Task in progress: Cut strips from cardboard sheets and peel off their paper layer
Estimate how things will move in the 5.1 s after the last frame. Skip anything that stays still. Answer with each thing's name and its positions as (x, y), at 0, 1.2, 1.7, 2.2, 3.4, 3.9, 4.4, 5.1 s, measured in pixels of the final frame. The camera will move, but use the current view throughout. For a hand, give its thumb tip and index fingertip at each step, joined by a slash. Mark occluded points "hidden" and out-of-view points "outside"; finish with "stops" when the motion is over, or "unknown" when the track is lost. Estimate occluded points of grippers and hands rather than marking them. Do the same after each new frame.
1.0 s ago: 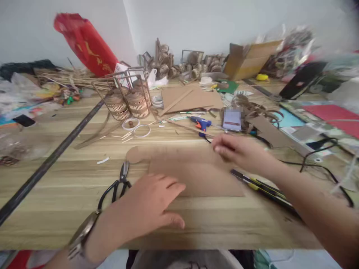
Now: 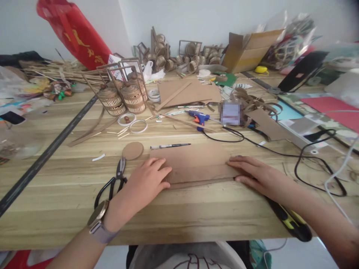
rectangular brown cardboard sheet: (192, 164) (189, 164) (189, 164) (189, 164) (189, 164) (198, 154) stops
long brown cardboard strip: (196, 173) (193, 175) (192, 173) (194, 174) (206, 171) (206, 161) (201, 150) (201, 150)
black and yellow utility knife: (283, 214) (283, 214) (283, 214) (283, 214) (279, 168) (218, 188) (202, 182) (202, 185)
left hand: (166, 183)/(170, 172) (157, 185)/(163, 176) (152, 184)/(163, 177) (150, 185)/(162, 177) (171, 190)/(175, 166) (175, 169)/(179, 156) (173, 152)/(178, 146) (174, 153)/(178, 145)
right hand: (234, 177)/(225, 164) (225, 173)/(214, 166) (224, 172)/(215, 164) (227, 173)/(220, 165) (273, 173)/(277, 163) (222, 196)/(212, 179) (208, 192)/(197, 179) (206, 199)/(196, 185)

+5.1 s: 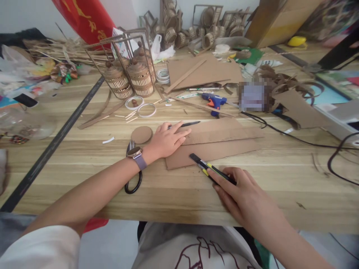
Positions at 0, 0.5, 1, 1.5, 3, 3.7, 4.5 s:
black and yellow utility knife: (214, 172) (215, 174) (210, 173) (210, 174) (197, 174) (193, 174) (195, 178)
right hand: (220, 187)/(208, 172) (218, 188)/(207, 172) (217, 189)/(205, 173) (215, 188)/(203, 173) (209, 187)/(194, 174) (208, 189)/(191, 176) (206, 190)/(188, 177)

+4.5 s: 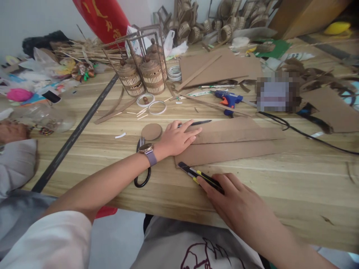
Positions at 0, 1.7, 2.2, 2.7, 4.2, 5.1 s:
rectangular brown cardboard sheet: (223, 141) (223, 141) (225, 142) (223, 146) (214, 143) (214, 143)
long brown cardboard strip: (229, 137) (229, 137) (230, 137) (228, 141) (217, 146) (219, 150)
black and yellow utility knife: (203, 178) (219, 195) stops
left hand: (195, 138)/(200, 130) (173, 156)/(173, 157) (190, 167)/(191, 155) (182, 159)/(188, 155) (174, 160)/(184, 146) (173, 153)/(181, 152)

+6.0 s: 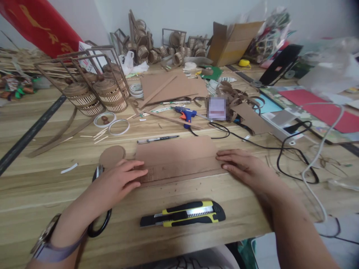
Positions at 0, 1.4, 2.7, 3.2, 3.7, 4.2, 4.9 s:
left hand: (137, 180)/(147, 174) (135, 180)/(148, 175) (135, 179)/(147, 174) (142, 175)/(147, 180) (164, 163)/(188, 166) (167, 166)/(197, 168) unknown
right hand: (224, 164)/(215, 160) (225, 167)/(217, 162) (227, 167)/(218, 163) (226, 167)/(218, 164) (226, 166)/(217, 163) (226, 167)/(217, 163) (171, 137)/(168, 138)

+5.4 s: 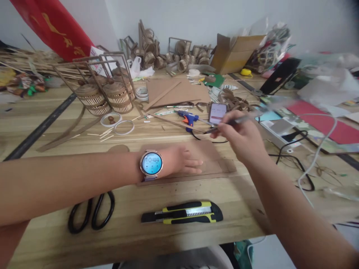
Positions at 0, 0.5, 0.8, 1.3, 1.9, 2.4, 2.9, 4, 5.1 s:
black and clear pen: (233, 123) (225, 182) (218, 182) (236, 179) (273, 185) (224, 179) (294, 183) (300, 175) (176, 186)
right hand: (215, 123)/(219, 125) (198, 180)/(195, 181) (191, 178)/(189, 179) (207, 175)/(204, 178) (232, 175)/(229, 178) (199, 176)/(194, 176) (247, 171)/(246, 173) (254, 169)/(257, 173) (158, 184)/(151, 183)

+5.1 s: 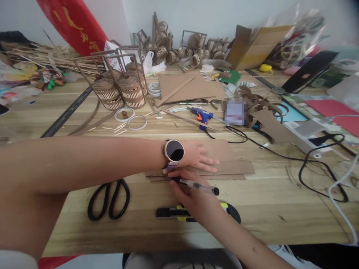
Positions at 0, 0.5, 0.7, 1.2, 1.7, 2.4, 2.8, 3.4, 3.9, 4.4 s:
black and clear pen: (192, 185) (301, 190) (277, 195) (178, 185) (175, 188) (259, 190) (179, 185) (177, 184) (194, 189) (325, 195)
left hand: (173, 169)/(214, 174) (166, 166)/(216, 174) (168, 164)/(214, 174) (182, 163)/(214, 173) (179, 164)/(213, 176) (176, 162)/(213, 174) (188, 161)/(214, 173) (181, 162)/(213, 174) (175, 162)/(214, 175) (172, 164)/(214, 174)
right hand: (173, 181)/(167, 179) (253, 178)/(250, 178) (233, 181)/(228, 181) (164, 183)/(156, 182) (161, 184)/(153, 183) (222, 181)/(217, 181) (163, 183)/(157, 181) (162, 182)/(154, 181) (176, 183)/(168, 182) (283, 182)/(278, 183)

